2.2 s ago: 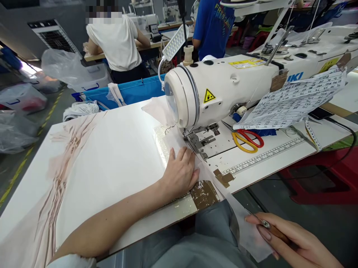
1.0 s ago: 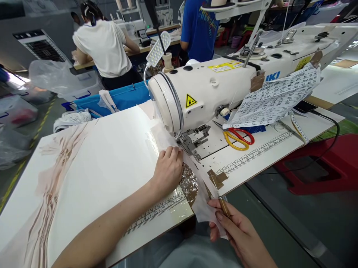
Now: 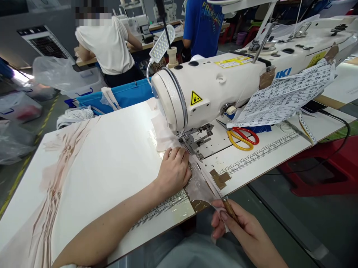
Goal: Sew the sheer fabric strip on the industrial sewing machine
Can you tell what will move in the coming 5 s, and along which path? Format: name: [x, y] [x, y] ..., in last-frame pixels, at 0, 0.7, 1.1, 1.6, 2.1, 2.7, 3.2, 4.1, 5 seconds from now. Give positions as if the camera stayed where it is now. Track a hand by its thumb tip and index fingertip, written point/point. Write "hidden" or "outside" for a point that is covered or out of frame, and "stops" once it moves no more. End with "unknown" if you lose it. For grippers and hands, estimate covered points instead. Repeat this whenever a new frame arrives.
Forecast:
sheer pale pink fabric strip: [198, 174] [199, 171] [204, 175] [194, 161] [191, 160] [189, 159] [190, 160] [191, 159] [202, 170]
wooden-handled awl: [226, 203] [230, 205] [265, 216] [212, 169] [197, 157] [197, 157] [196, 157] [197, 154] [239, 214]
left hand: [189, 165]/[189, 154] [187, 163]/[187, 152] [181, 153]/[183, 150] [180, 146]/[180, 149] [184, 145]/[182, 149] [184, 146]/[182, 148] [181, 146]/[180, 145] [177, 145]/[179, 146] [184, 156]/[188, 152]
right hand: [220, 208]/[211, 207] [226, 209]/[215, 204] [243, 220]/[228, 207] [213, 175]/[205, 169] [200, 161]/[194, 154] [202, 161]/[195, 155] [199, 160]/[194, 154] [199, 160]/[195, 153] [241, 217]/[228, 210]

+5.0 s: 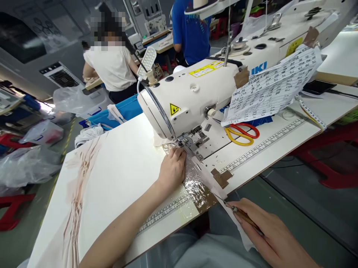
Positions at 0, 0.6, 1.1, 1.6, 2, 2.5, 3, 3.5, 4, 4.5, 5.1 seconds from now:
sheer pale pink fabric strip: [200, 171] [201, 171] [204, 172] [199, 167] [198, 167] [194, 164] [192, 164] [187, 165] [182, 167] stops
wooden-handled awl: [237, 211] [242, 204] [235, 197] [219, 181] [214, 175] [205, 168] [202, 164] [198, 166] [181, 188] [194, 160] [194, 159]
left hand: [183, 159]/[187, 154] [181, 163]/[187, 154] [179, 162]/[187, 153] [179, 157]/[187, 153] [178, 158]/[186, 152] [177, 158]/[184, 152] [178, 160]/[184, 152] [179, 158]/[183, 151] [180, 151]/[181, 152] [178, 150]/[180, 152] [178, 149]/[180, 151]
right hand: [241, 214]/[226, 208] [237, 208]/[227, 200] [225, 200]/[217, 196] [217, 185]/[211, 184] [212, 179]/[206, 178] [205, 171]/[198, 171] [201, 168]/[196, 167] [198, 168]/[194, 168] [186, 190]/[176, 187] [198, 164]/[194, 158] [198, 164]/[194, 158]

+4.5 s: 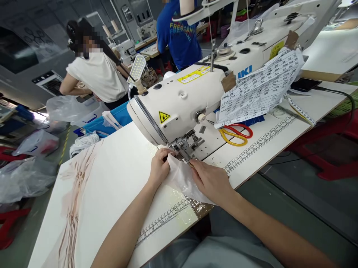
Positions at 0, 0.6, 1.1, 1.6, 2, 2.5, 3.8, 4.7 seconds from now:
sheer pale pink fabric strip: [181, 173] [180, 173] [180, 172] [180, 173] [179, 172] [180, 172] [192, 184] [195, 182]
wooden-handled awl: [190, 164] [190, 163] [190, 162] [190, 161] [189, 161] [189, 160] [216, 193] [208, 184]
left hand: [173, 155]/[176, 156] [173, 154]/[176, 156] [175, 154]/[175, 156] [175, 155]/[174, 158] [174, 154]/[174, 157] [170, 157]/[173, 155] [179, 168]/[184, 158] [183, 171]/[185, 158]
right hand: [194, 168]/[190, 162] [194, 168]/[190, 162] [193, 167]/[190, 161] [194, 168]/[190, 162] [193, 167]/[189, 161] [192, 167]/[189, 160] [224, 197]/[215, 192] [217, 186]/[209, 182]

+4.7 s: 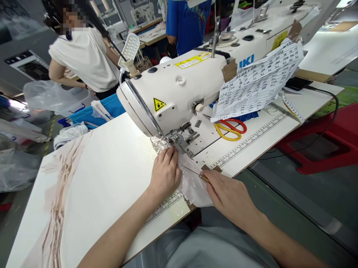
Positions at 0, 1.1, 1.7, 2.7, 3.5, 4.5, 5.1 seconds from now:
sheer pale pink fabric strip: [189, 175] [181, 168] [181, 166] [182, 161] [177, 157] [152, 143] [148, 137]
wooden-handled awl: [202, 176] [189, 171] [190, 173] [209, 168] [208, 167] [177, 165] [175, 162]
left hand: [176, 164]/[180, 151] [177, 166]/[179, 153] [175, 164]/[178, 153] [181, 169]/[181, 156] [181, 167]/[179, 154] [171, 160]/[176, 150] [165, 157]/[170, 148]
right hand: [210, 179]/[202, 175] [196, 173]/[190, 172] [196, 177]/[190, 174] [208, 172]/[203, 169] [207, 172]/[203, 165] [178, 169]/[176, 165] [181, 169]/[176, 164]

